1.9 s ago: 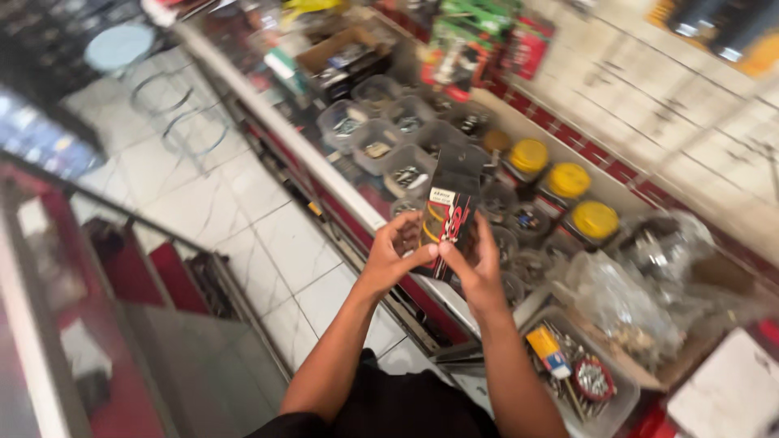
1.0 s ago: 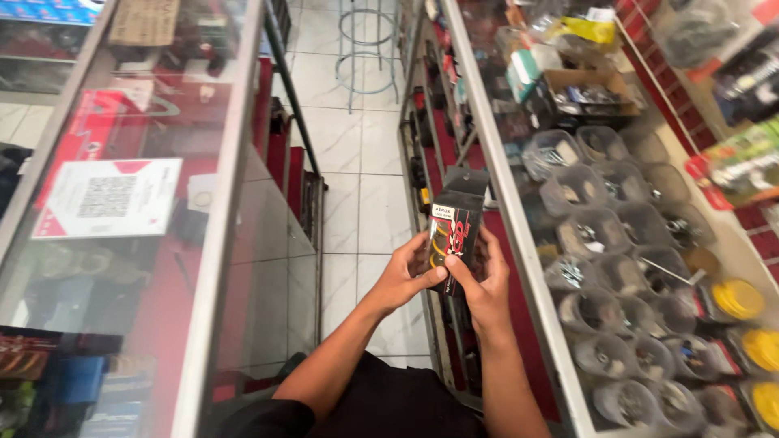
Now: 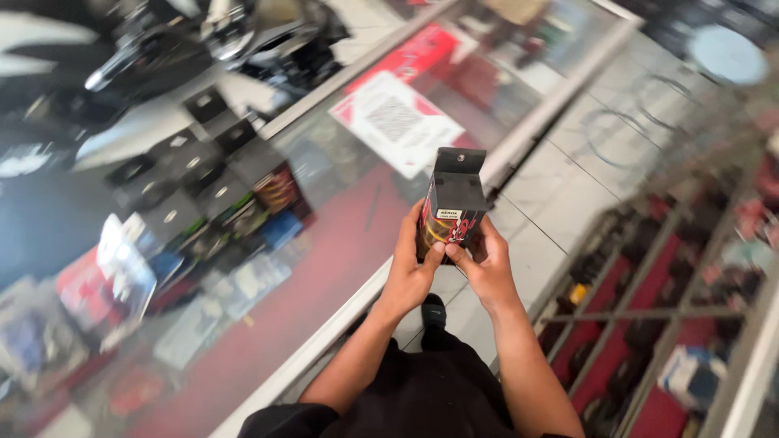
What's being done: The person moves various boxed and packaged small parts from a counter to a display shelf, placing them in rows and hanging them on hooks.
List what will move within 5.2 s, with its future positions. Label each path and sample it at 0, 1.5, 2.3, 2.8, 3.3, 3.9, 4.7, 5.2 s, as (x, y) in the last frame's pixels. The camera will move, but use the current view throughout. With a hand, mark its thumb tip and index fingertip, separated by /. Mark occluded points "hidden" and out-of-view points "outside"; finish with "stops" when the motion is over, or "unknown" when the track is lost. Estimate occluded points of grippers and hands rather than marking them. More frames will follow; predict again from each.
black box with red and yellow print: (455, 204) (297, 98) (298, 102) (298, 102) (298, 102) hidden hidden hidden
left hand: (442, 244)/(423, 202) (363, 178)/(348, 161) (379, 179)/(366, 163) (438, 200)/(443, 169) (496, 209)/(503, 203) (637, 272)/(633, 272) outside outside
right hand: (442, 245)/(453, 210) (312, 144)/(300, 98) (343, 155)/(327, 117) (454, 180)/(444, 162) (521, 222)/(520, 207) (646, 277)/(647, 266) outside outside

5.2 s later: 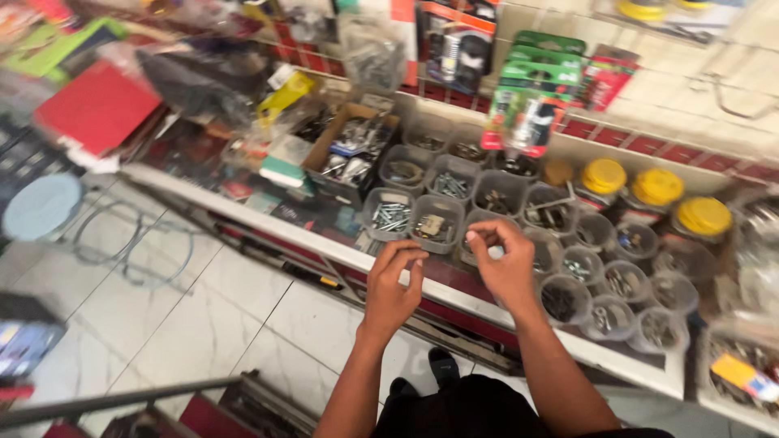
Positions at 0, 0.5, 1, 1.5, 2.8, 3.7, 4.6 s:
small red bulb packet: (606, 77) (606, 77) (606, 77) (616, 77) (532, 194) outside outside
left hand: (419, 263)/(423, 255) (538, 229)/(543, 215) (731, 43)/(724, 29) (706, 41)/(701, 30) (566, 214)/(563, 203) outside outside
right hand: (471, 233)/(471, 229) (614, 180)/(620, 172) (642, 103)/(667, 85) (667, 91)/(666, 93) (600, 207)/(593, 207) outside outside

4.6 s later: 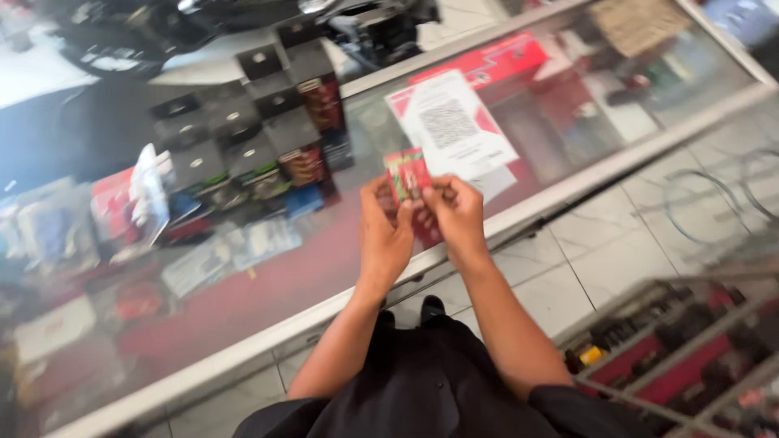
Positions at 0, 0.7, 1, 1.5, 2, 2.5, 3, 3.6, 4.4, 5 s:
small red bulb packet: (408, 176) (362, 89) (361, 84) (363, 90) (363, 91) (372, 107) (372, 107) (372, 107) hidden hidden
left hand: (406, 207)/(385, 183) (393, 139)/(380, 110) (392, 139)/(372, 103) (386, 142)/(377, 110) (391, 144)/(377, 113) (419, 155)/(406, 119) (535, 254)/(556, 214) (684, 437)/(742, 424) outside unknown
right hand: (426, 192)/(423, 190) (373, 89)/(380, 84) (370, 85)/(379, 83) (377, 89)/(381, 83) (379, 96)/(377, 89) (405, 106)/(403, 91) (555, 234)/(564, 209) outside outside unknown

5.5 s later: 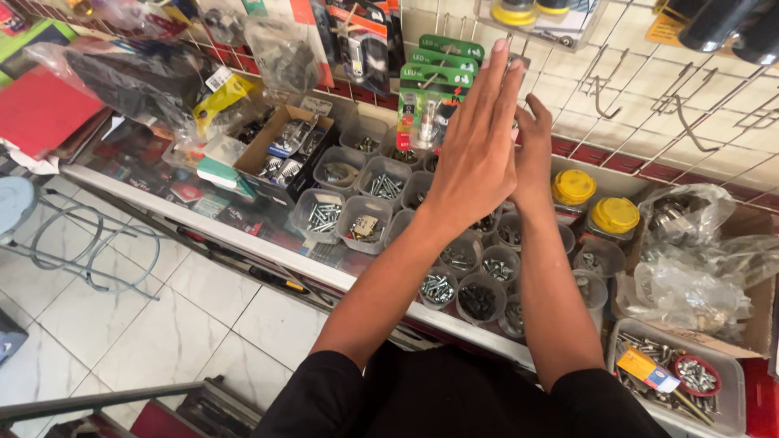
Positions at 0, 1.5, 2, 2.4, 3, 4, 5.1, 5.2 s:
small grey-white bulb packet: (517, 71) (530, 96) (539, 98) (509, 164) (422, 286) outside outside outside
left hand: (500, 129)/(513, 62) (522, 125)/(534, 68) (539, 134)/(541, 72) (505, 187)/(486, 146) (409, 287)/(421, 293) outside outside outside
right hand: (496, 135)/(508, 102) (530, 152)/(527, 121) (540, 157)/(547, 109) (527, 208)/(530, 175) (441, 290)/(440, 284) outside outside outside

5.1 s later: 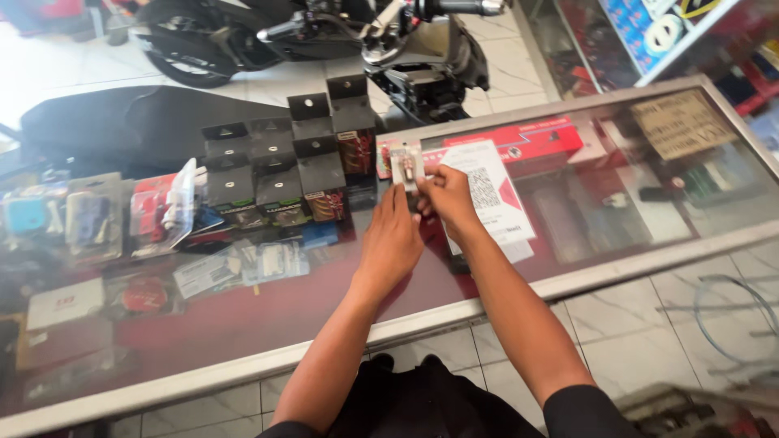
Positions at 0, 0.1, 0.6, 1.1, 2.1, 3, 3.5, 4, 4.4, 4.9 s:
small grey-white bulb packet: (407, 167) (396, 155) (391, 143) (392, 138) (386, 151) stops
left hand: (416, 220)/(400, 182) (411, 209)/(393, 171) (400, 204)/(392, 159) (400, 201)/(393, 158) (461, 233)/(466, 199) outside outside unknown
right hand: (420, 180)/(419, 174) (409, 167)/(409, 162) (403, 156)/(402, 150) (402, 152)/(403, 148) (482, 235)/(490, 222) outside outside unknown

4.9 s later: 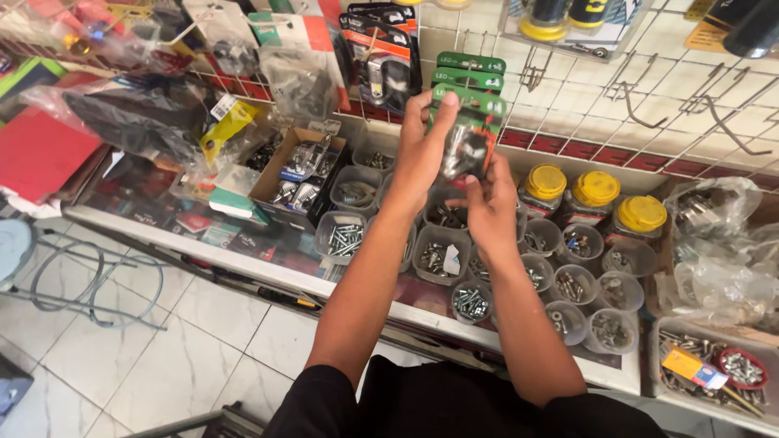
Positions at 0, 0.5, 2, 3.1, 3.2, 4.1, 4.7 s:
green LED bulb blister pack: (465, 136) (460, 144) (314, 291) outside outside outside outside
left hand: (446, 98)/(444, 96) (451, 107)/(444, 107) (286, 322)/(301, 306) outside outside outside outside
right hand: (466, 177)/(470, 151) (453, 185)/(455, 155) (324, 291)/(313, 288) outside outside outside outside

